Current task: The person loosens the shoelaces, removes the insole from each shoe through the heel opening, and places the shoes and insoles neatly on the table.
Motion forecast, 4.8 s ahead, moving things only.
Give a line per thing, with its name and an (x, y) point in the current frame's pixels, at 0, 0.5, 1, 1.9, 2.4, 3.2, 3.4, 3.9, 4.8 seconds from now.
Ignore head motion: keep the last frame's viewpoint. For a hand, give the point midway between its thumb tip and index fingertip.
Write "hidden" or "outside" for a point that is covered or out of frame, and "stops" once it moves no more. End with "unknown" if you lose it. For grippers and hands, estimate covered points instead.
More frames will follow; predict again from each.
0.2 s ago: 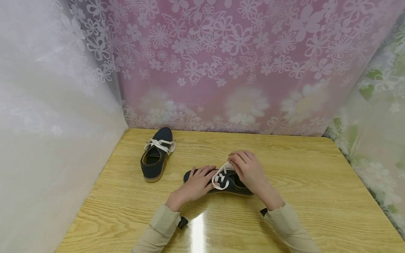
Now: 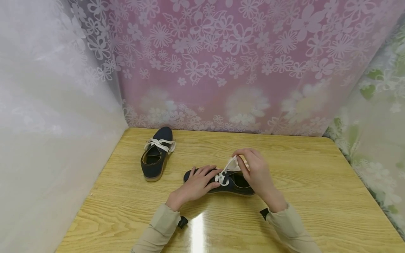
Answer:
right hand: (238, 156) (231, 172) (236, 171) (233, 171) (232, 169) (236, 161) (230, 173) (236, 175) (247, 174)

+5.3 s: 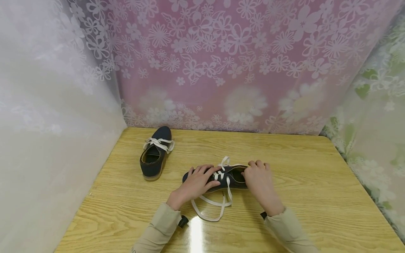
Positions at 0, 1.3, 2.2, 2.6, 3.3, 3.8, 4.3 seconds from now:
right hand: (248, 174) (247, 170) (240, 173) stops

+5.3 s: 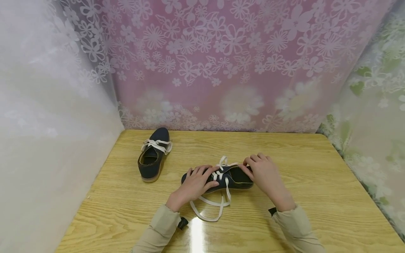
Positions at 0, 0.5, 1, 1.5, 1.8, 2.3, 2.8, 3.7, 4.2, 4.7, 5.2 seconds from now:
black insole: hidden (236, 174) (242, 173) (248, 173) (252, 173) (264, 175) (265, 159) (261, 177) (262, 180) (267, 177) (273, 171)
right hand: (247, 167) (240, 177) (252, 174) (239, 180) (243, 179) (256, 180) (267, 163) (261, 179) (259, 181) (265, 179) (272, 173)

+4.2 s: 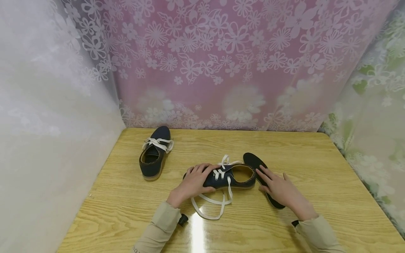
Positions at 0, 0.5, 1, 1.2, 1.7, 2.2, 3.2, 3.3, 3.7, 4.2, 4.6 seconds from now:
black insole: (265, 179) (268, 176) (275, 170) (278, 168) (282, 163) (281, 163) (284, 166) stops
right hand: (261, 179) (266, 178) (274, 171) (276, 169) (281, 164) (270, 155) (226, 164) (227, 163) (229, 164) stops

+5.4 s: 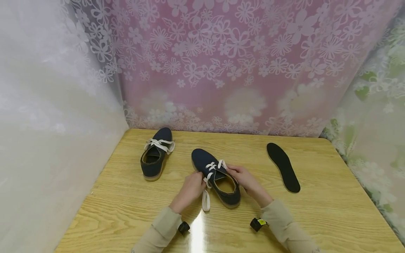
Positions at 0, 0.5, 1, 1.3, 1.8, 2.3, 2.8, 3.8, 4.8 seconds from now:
navy sneaker with white laces: (216, 177) (210, 173) (210, 173) (211, 172) (208, 170) (194, 160) (184, 153) (183, 150) (183, 150)
left hand: (207, 182) (201, 167) (205, 167) (210, 173) (210, 174) (195, 162) (184, 155) (175, 154) (151, 150)
right hand: (229, 166) (226, 168) (222, 170) (220, 175) (214, 177) (200, 165) (190, 158) (199, 151) (158, 169)

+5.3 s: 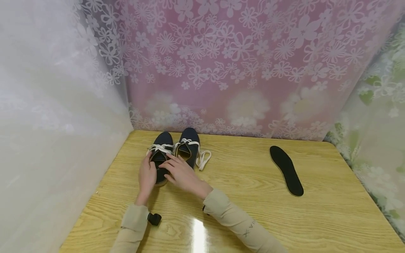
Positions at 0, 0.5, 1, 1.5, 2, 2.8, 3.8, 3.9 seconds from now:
navy sneaker with white laces: (161, 157) (160, 162) (163, 163) (163, 166) (163, 174) (166, 181) (189, 187) (191, 187)
left hand: (155, 156) (159, 161) (161, 148) (162, 154) (161, 163) (162, 163) (181, 180) (183, 181)
right hand: (167, 171) (172, 173) (167, 178) (170, 181) (179, 187) (181, 184) (210, 182) (213, 182)

